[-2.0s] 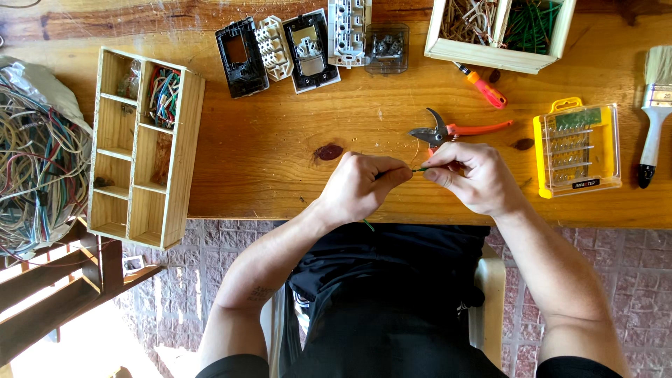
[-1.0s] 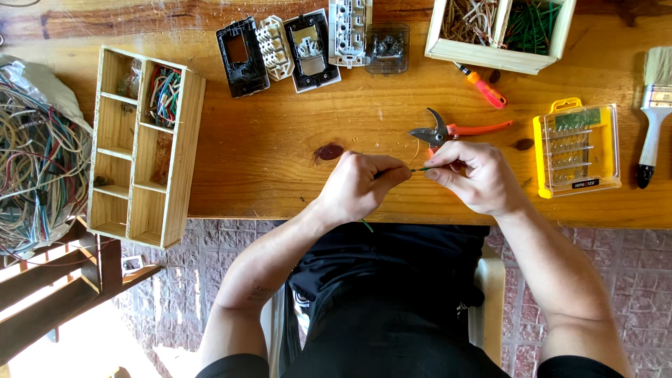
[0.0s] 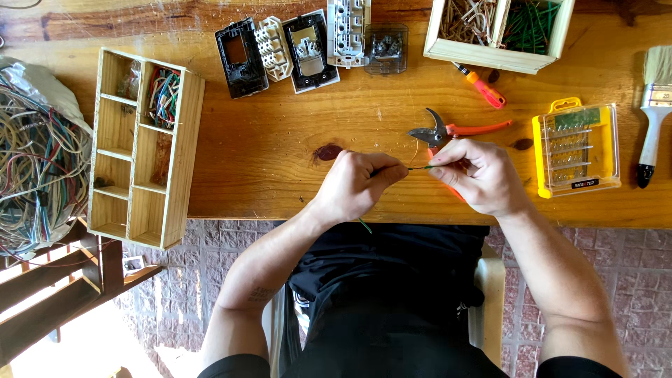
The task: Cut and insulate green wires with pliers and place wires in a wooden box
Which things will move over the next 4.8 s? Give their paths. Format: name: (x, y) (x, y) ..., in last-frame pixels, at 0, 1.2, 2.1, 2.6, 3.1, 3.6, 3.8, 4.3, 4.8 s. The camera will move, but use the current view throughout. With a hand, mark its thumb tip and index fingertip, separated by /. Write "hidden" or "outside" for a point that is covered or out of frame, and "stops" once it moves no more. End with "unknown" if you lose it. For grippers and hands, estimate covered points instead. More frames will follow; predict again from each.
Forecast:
long green wire: (378, 174) (246, 202) (326, 171) (372, 120) (381, 128) (369, 153) (358, 169) (326, 207) (332, 202)
left hand: (399, 164)/(403, 170) (259, 192)/(270, 192) (333, 166)/(341, 167) (381, 119)/(387, 116) (379, 128)/(380, 127) (372, 149)/(364, 154) (373, 162)/(364, 167) (376, 195)/(369, 210) (379, 197)/(376, 207)
right hand: (434, 166)/(437, 162) (174, 101)/(198, 113) (355, 149)/(362, 187) (399, 114)/(400, 128) (406, 130)/(404, 128) (395, 147)/(395, 146) (398, 154)/(398, 153) (420, 161)/(420, 157) (401, 181)/(405, 194)

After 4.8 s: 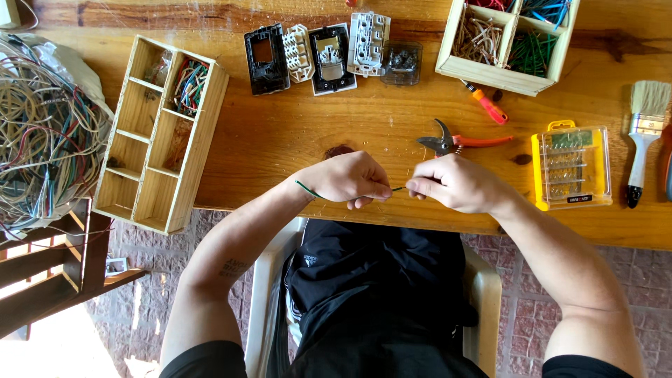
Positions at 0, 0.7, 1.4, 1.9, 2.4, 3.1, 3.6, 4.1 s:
orange-handled cutting pliers: (455, 145) (455, 145) (473, 208) (413, 185) (411, 176) (405, 177) (403, 181) (441, 193)
long green wire: (341, 197) (377, 149) (377, 124) (386, 138) (387, 141) (382, 141) (338, 107) (331, 115)
left hand: (387, 195)/(383, 206) (370, 160)/(371, 165) (361, 144)/(356, 161) (376, 155)/(375, 169) (380, 157)/(376, 171) (376, 156)/(371, 172) (339, 118)/(335, 122) (377, 122)/(388, 117)
right hand: (409, 182)/(411, 195) (435, 162)/(440, 141) (499, 226)/(454, 203) (431, 195)/(401, 188) (425, 182)/(397, 181) (417, 180)/(398, 186) (424, 185)/(388, 183) (476, 205)/(418, 185)

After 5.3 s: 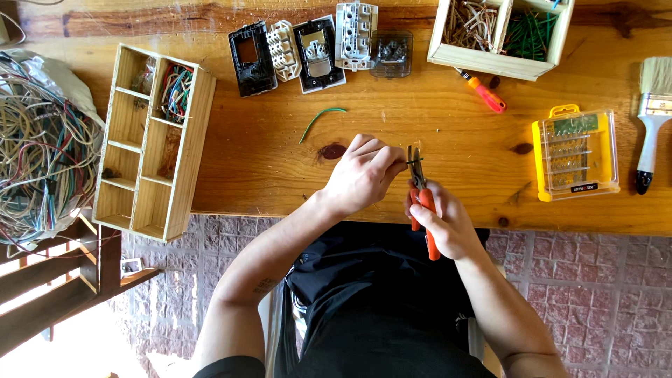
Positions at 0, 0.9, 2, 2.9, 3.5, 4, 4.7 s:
orange-handled cutting pliers: (421, 192) (418, 193) (415, 195) (418, 196) (444, 144) (452, 139) (452, 139)
short green wire piece: (407, 162) (405, 159) (404, 161) (402, 153) (401, 161) (405, 175) (409, 187)
left hand: (407, 162)/(402, 156) (396, 160)/(397, 161) (393, 160)/(392, 164) (392, 150)/(397, 168) (398, 160)/(394, 157) (398, 170)/(391, 175) (405, 186)/(401, 187)
right hand: (412, 208)/(405, 198) (407, 204)/(410, 184) (403, 206)/(408, 186) (406, 207)/(419, 183) (429, 156)/(457, 120) (409, 166)/(412, 189) (412, 189)/(415, 185)

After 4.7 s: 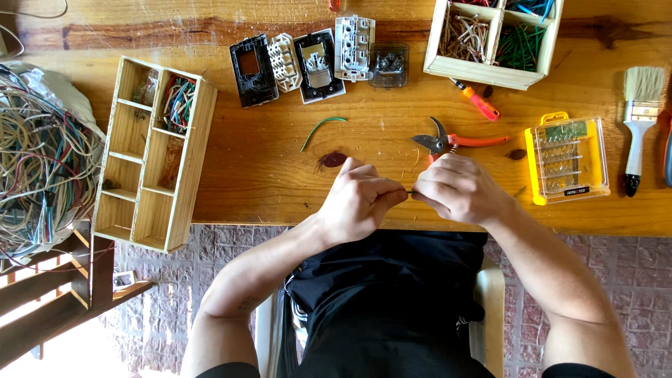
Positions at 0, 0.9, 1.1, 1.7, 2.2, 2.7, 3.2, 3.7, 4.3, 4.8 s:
orange-handled cutting pliers: (448, 146) (458, 158) (446, 197) (424, 208) (421, 206) (417, 207) (419, 204) (415, 202) (456, 158) (458, 151)
short green wire piece: (408, 192) (400, 170) (401, 169) (406, 175) (406, 173) (407, 171) (408, 167) (404, 164) (390, 145) (410, 183)
left hand: (405, 192)/(401, 193) (393, 173)/(389, 173) (393, 169)/(390, 171) (402, 175)/(398, 177) (401, 174)/(398, 175) (396, 172)/(395, 178) (400, 166)/(400, 165) (400, 166)/(399, 174) (384, 150)/(383, 148) (408, 179)/(401, 178)
right hand: (411, 194)/(413, 190) (459, 189)/(473, 163) (452, 219)/(432, 205) (422, 235)/(410, 224) (418, 229)/(407, 219) (409, 229)/(402, 216) (409, 227)/(407, 223) (405, 223)/(405, 213) (440, 184)/(475, 147) (413, 177)/(410, 187)

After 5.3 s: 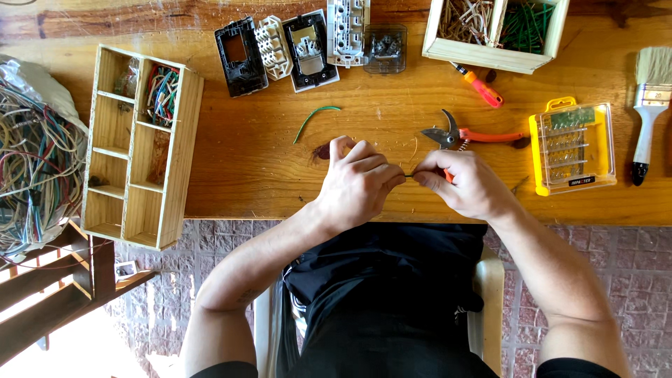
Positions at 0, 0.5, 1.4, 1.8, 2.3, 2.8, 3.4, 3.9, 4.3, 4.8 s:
short green wire piece: (407, 175) (407, 176) (355, 172) (307, 185) (307, 175) (356, 179) (384, 175) (402, 179) (404, 179) (403, 173)
left hand: (406, 174)/(396, 175) (405, 177)/(397, 177) (352, 173)/(350, 174) (306, 185)/(306, 185) (302, 177)/(302, 179) (350, 181)/(348, 181) (377, 176)/(373, 177) (396, 179)/(385, 178) (399, 181)/(387, 180) (400, 177)/(387, 175)
right hand: (413, 173)/(415, 177) (418, 176)/(416, 174) (315, 132)/(315, 130) (153, 102)/(168, 106) (321, 180)/(317, 176) (361, 182)/(364, 181) (393, 170)/(405, 161) (412, 176)/(437, 192) (416, 174)/(444, 192) (422, 167)/(447, 186)

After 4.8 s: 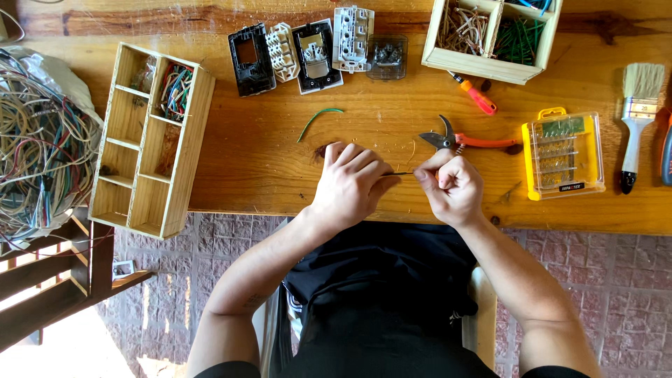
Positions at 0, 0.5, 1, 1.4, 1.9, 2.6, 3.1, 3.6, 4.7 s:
orange-handled cutting pliers: (455, 144) (455, 144) (455, 144) (455, 144) (455, 144) (413, 206) (400, 190) (400, 188) (393, 183)
long green wire: (315, 116) (315, 116) (315, 116) (315, 116) (325, 128) (362, 150) (377, 158) (380, 157) (372, 152)
short green wire piece: (399, 173) (405, 173) (412, 169) hidden hidden hidden hidden hidden hidden
left hand: (397, 176)/(385, 174) (396, 173)/(381, 179) (412, 170)/(397, 167) (351, 131)/(343, 116) (324, 131)/(320, 129) (356, 153)/(358, 146) (378, 162)/(375, 156) (375, 160)/(377, 157) (365, 153)/(365, 153)
right hand: (417, 168)/(441, 187) (418, 168)/(442, 186) (418, 165)/(416, 161) (527, 49)/(535, 47) (436, 186)/(479, 137) (417, 215)/(406, 197) (397, 199)/(385, 188) (402, 194)/(388, 189) (406, 185)/(386, 191)

